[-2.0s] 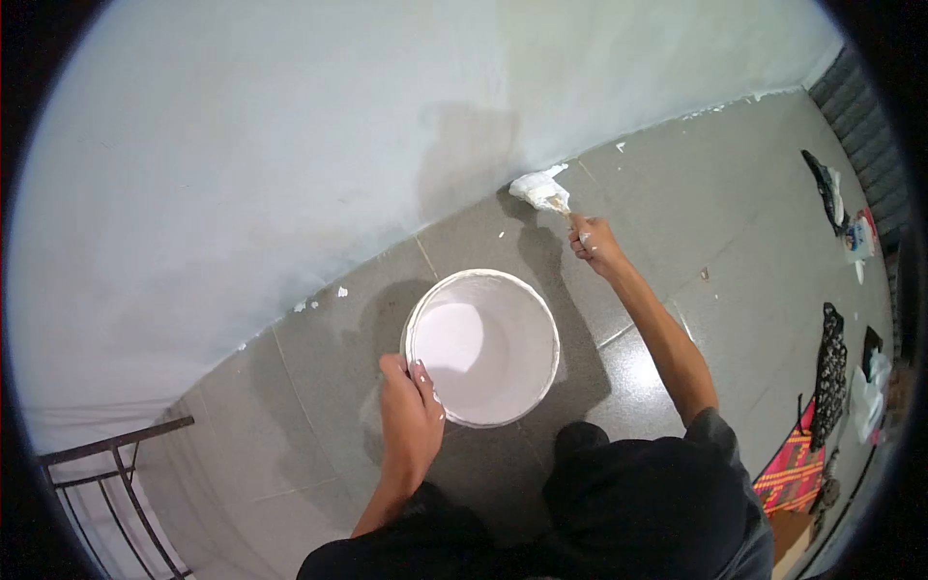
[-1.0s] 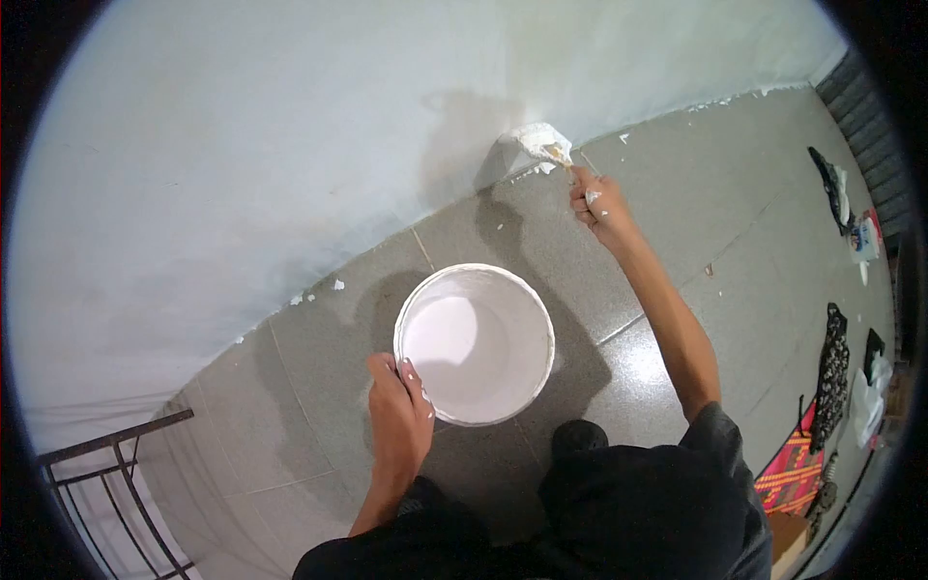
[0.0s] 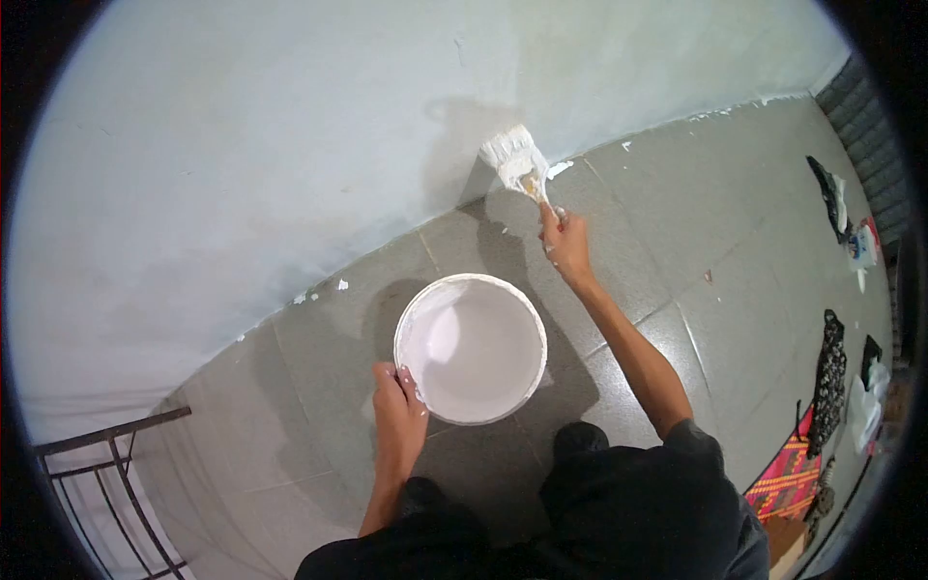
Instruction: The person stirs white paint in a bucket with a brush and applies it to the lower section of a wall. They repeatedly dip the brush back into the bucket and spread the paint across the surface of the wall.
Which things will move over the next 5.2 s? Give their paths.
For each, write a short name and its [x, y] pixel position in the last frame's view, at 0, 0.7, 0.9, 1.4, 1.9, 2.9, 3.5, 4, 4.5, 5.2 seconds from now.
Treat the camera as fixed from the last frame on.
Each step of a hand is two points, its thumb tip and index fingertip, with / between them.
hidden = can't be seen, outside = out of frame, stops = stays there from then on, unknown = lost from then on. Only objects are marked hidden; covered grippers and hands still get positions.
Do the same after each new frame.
wide wooden-handled paintbrush: [522, 173] [532, 204] [528, 200] [543, 124] [500, 99] [546, 190] [575, 70] [505, 155] [514, 213] [484, 153]
right hand: [544, 205]/[545, 230] [541, 221]/[540, 244] [540, 215]/[537, 240] [570, 145]/[567, 173] [528, 150]/[523, 180] [556, 204]/[554, 222] [612, 110]/[611, 142] [528, 193]/[528, 223] [531, 230]/[530, 252] [513, 172]/[515, 201]

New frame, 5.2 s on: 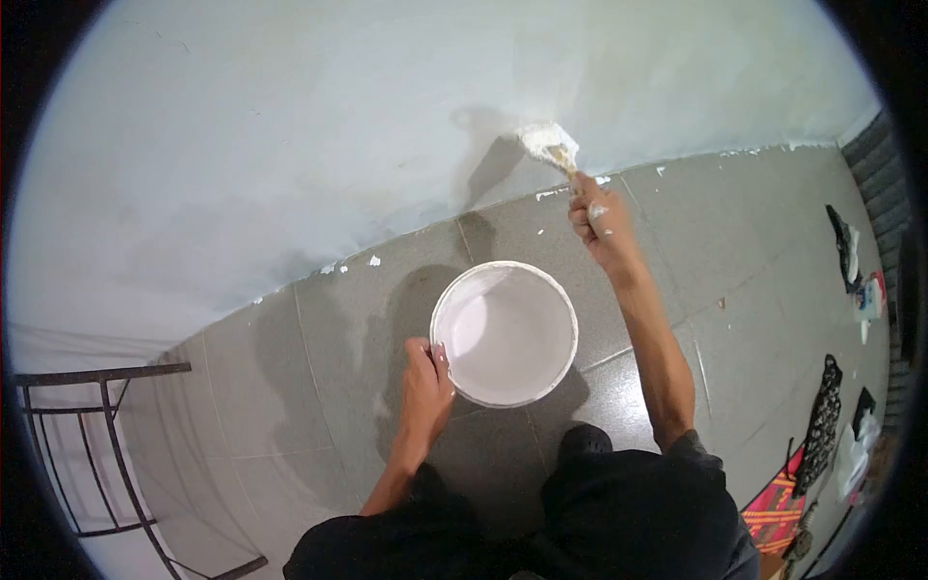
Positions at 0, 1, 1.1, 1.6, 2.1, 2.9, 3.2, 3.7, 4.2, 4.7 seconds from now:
white paint bucket: [503, 333] [447, 379] [447, 378] [445, 378] [448, 377] [463, 375] [475, 376] [477, 362] [457, 360] [457, 360]
wide wooden-handled paintbrush: [557, 151] [514, 170] [515, 192] [522, 221] [525, 191] [459, 367] [482, 363] [517, 370] [519, 353] [519, 362]
left hand: [438, 347]/[431, 349] [385, 402]/[382, 403] [384, 402]/[382, 403] [385, 400]/[381, 403] [382, 402]/[383, 403] [418, 383]/[406, 374] [438, 383]/[423, 369] [413, 359]/[405, 357] [389, 357]/[385, 360] [389, 356]/[384, 356]
right hand: [580, 173]/[578, 200] [533, 213]/[529, 237] [531, 227]/[529, 251] [534, 238]/[530, 258] [540, 206]/[538, 225] [499, 387]/[504, 384] [518, 381]/[520, 380] [577, 401]/[583, 396] [566, 396]/[569, 384] [565, 403]/[567, 389]

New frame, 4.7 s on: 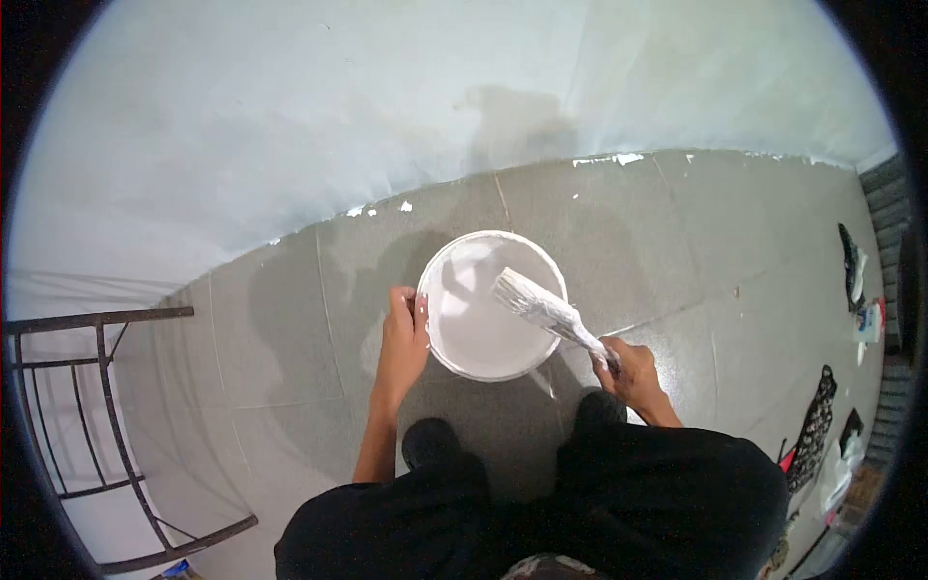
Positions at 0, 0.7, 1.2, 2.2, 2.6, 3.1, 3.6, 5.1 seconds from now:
wide wooden-handled paintbrush: [552, 315] [551, 319] [574, 268] [589, 179] [601, 150] [650, 53] [578, 153] [630, 106]
right hand: [594, 360]/[598, 346] [589, 364]/[593, 348] [615, 312]/[610, 334] [602, 198]/[597, 213] [614, 169]/[609, 186] [672, 101]/[661, 127] [588, 188]/[584, 207] [640, 148]/[630, 170]

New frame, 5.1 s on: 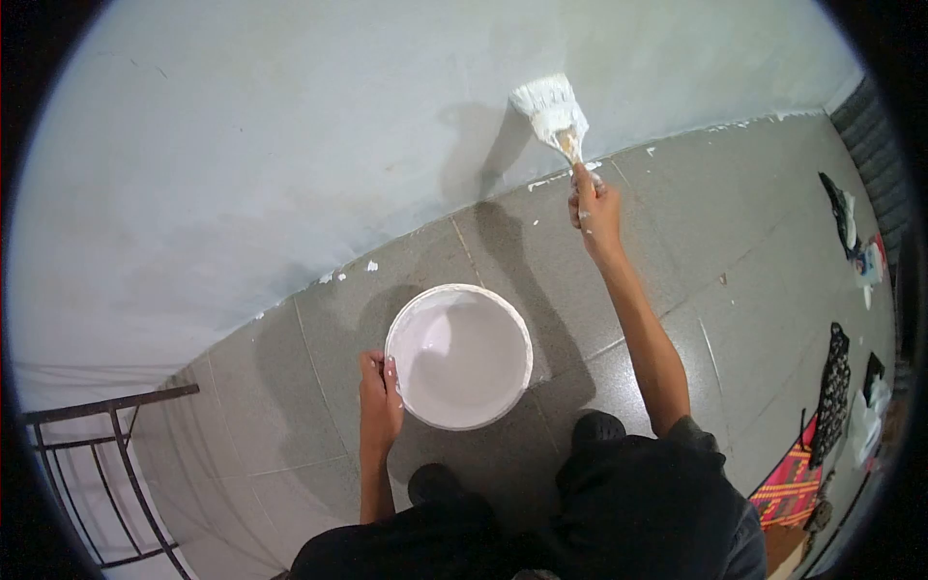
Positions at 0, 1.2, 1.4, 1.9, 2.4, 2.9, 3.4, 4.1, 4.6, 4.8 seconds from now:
wide wooden-handled paintbrush: [560, 125] [581, 179] [592, 155] [552, 123] [529, 211] [511, 107] [492, 154] [524, 209] [561, 109] [562, 99]
right hand: [578, 168]/[574, 192] [592, 192]/[589, 209] [607, 171]/[605, 188] [573, 164]/[571, 189] [545, 229]/[543, 248] [550, 135]/[551, 172] [518, 195]/[519, 220] [533, 221]/[532, 237] [595, 151]/[595, 185] [587, 146]/[588, 177]

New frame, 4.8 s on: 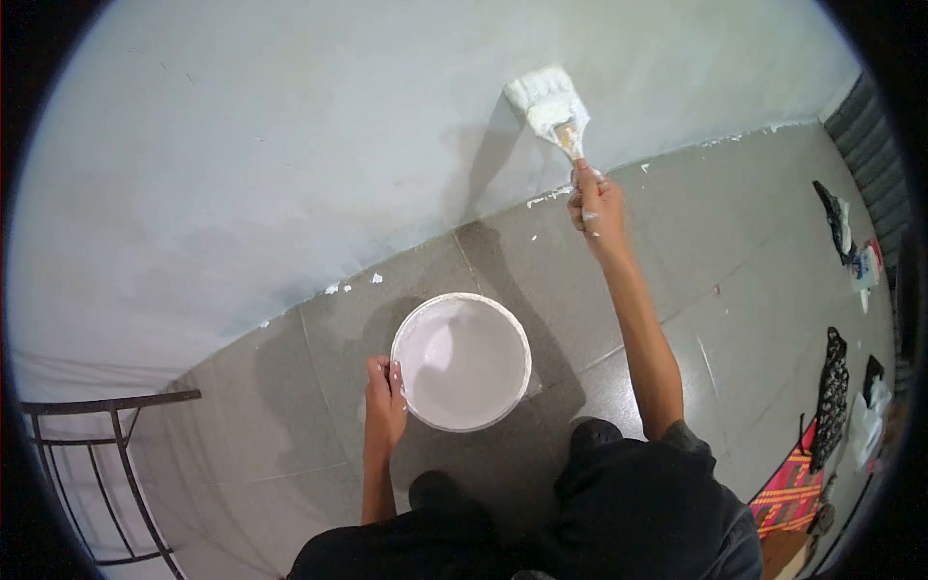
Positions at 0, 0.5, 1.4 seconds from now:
wide wooden-handled paintbrush: [558, 119] [553, 208] [586, 114]
right hand: [582, 162]/[582, 192] [569, 229]/[568, 249] [615, 141]/[615, 169]

